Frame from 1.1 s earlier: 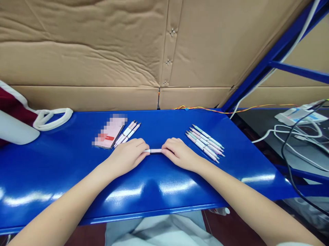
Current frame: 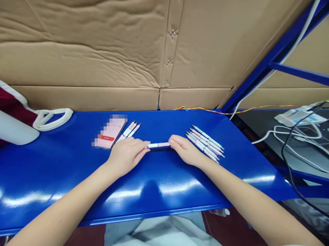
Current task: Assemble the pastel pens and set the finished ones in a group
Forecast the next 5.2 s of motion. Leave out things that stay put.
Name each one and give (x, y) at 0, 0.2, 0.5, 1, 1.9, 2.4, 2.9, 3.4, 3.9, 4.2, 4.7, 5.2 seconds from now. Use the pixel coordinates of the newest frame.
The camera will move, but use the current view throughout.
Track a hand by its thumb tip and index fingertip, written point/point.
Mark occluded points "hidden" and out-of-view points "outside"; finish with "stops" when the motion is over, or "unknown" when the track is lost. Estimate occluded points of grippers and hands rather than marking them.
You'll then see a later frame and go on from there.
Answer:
pink and white pen: (156, 146) (167, 152) (193, 159) (196, 157) (202, 153) stops
pink and white pen: (130, 135) (130, 135) (130, 135) (139, 142) (147, 155) (147, 152) (148, 153) (148, 154) (148, 153) (147, 153) (143, 152) (138, 151)
left hand: (148, 149)/(149, 145) (159, 170)/(159, 154) (133, 138)/(129, 138) (139, 143)/(135, 142) (152, 157)/(152, 155) (150, 155)/(150, 151) (150, 155)/(150, 153) (150, 155)/(151, 154) (150, 155)/(150, 154) (149, 155)/(150, 154) (146, 152)/(146, 152) (145, 150)/(142, 146)
right hand: (169, 140)/(173, 149) (175, 131)/(175, 137) (180, 134)/(185, 139) (175, 138)/(177, 136) (162, 154)/(163, 156) (162, 153)/(163, 155) (161, 152)/(162, 154) (163, 150)/(163, 154) (161, 153)/(160, 152) (163, 153)/(163, 153) (167, 148)/(166, 147) (165, 149)/(164, 149)

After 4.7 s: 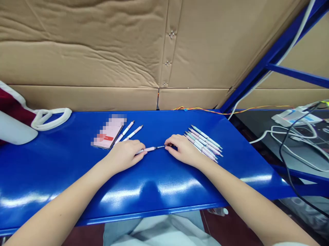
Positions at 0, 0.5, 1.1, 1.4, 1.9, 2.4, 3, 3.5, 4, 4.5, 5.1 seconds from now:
pink and white pen: (142, 151) (137, 151) (134, 152) (134, 152) (138, 150) (140, 143) (143, 148) (143, 148) stops
small metal pen tip cone: (166, 146) (163, 148) (158, 153) (165, 149) stops
tiny pen spring: hidden hidden hidden (155, 154) (153, 154) (164, 142) (163, 144) (162, 144) hidden hidden hidden
left hand: (145, 152)/(145, 151) (144, 150)/(141, 145) (154, 155)/(154, 155) (153, 154)/(152, 154) (142, 152)/(138, 149) (144, 145)/(142, 144) (146, 150)/(145, 148) stops
right hand: (166, 147)/(165, 147) (164, 149)/(163, 148) (157, 156)/(157, 156) (165, 151)/(164, 150) (156, 154)/(155, 152) (168, 142)/(166, 143) (166, 143)/(166, 145) (166, 144)/(165, 145) (163, 147)/(162, 148) (167, 150)/(163, 149) (164, 149)/(163, 150)

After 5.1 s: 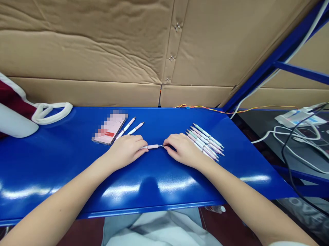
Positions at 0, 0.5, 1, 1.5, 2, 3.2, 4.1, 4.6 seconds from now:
right hand: (166, 147)/(164, 147) (165, 148)/(162, 149) (164, 145)/(162, 147) (162, 148)/(161, 152) stops

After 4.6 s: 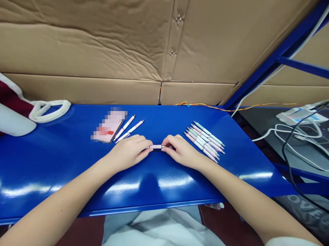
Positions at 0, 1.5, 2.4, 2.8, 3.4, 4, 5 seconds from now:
pink and white pen: (149, 147) (150, 146) (179, 148) (185, 145) (195, 140) stops
pink and white pen: (130, 131) (130, 131) (130, 131) (132, 130) (138, 136) (149, 145) (147, 146)
left hand: (150, 148)/(151, 147) (150, 148)/(151, 146) (148, 145)/(148, 139) (133, 133)/(129, 133) (137, 137)/(137, 137) (150, 148)/(151, 144) (149, 149)/(150, 145)
right hand: (162, 148)/(163, 148) (162, 147)/(162, 148) (184, 125)/(187, 134) (178, 134)/(184, 134) (177, 132)/(177, 132) (164, 146)/(165, 148) (161, 149)/(161, 147)

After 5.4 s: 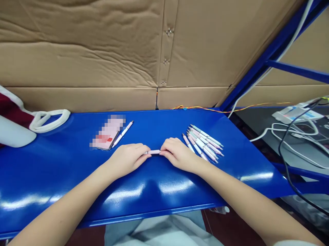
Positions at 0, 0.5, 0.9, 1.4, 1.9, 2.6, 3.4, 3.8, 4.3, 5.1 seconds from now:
pink and white pen: (146, 152) (146, 153) (146, 152) (145, 153) (136, 147) (131, 150) (135, 149) (135, 149) (143, 140) (144, 140)
tiny pen spring: hidden hidden hidden hidden hidden hidden (150, 154) (156, 146) (163, 137) (161, 138)
left hand: (148, 155)/(150, 154) (148, 155)/(150, 154) (148, 155)/(150, 154) (148, 155)/(148, 154) (142, 148)/(142, 144) (154, 155)/(154, 154) (138, 151)/(136, 150) (136, 151)/(136, 151) (143, 140)/(143, 141) (145, 142)/(145, 141)
right hand: (160, 152)/(162, 155) (159, 152)/(158, 152) (160, 152)/(158, 152) (163, 152)/(162, 153) (164, 149)/(163, 149) (157, 156)/(157, 155) (156, 157)/(154, 155) (156, 157)/(155, 159) (167, 136)/(165, 138) (165, 137)/(163, 140)

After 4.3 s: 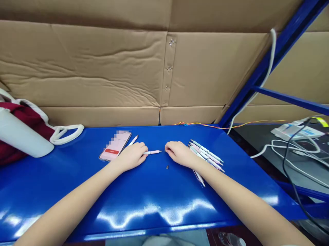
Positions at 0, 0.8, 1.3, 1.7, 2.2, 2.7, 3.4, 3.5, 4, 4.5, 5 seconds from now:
small metal pen tip cone: (167, 167) (167, 167) (167, 167) (167, 167) (167, 167) (163, 166) (165, 155) (165, 155) (164, 156) (164, 155) hidden
right hand: (168, 149)/(166, 152) (166, 151)/(164, 153) (164, 152)/(162, 153) (163, 152)/(161, 153) (172, 160)/(166, 159) (167, 165)/(164, 166) (167, 156)/(165, 156) (167, 156)/(165, 157) (166, 157)/(164, 157) (163, 158)/(162, 154) (163, 156)/(163, 157)

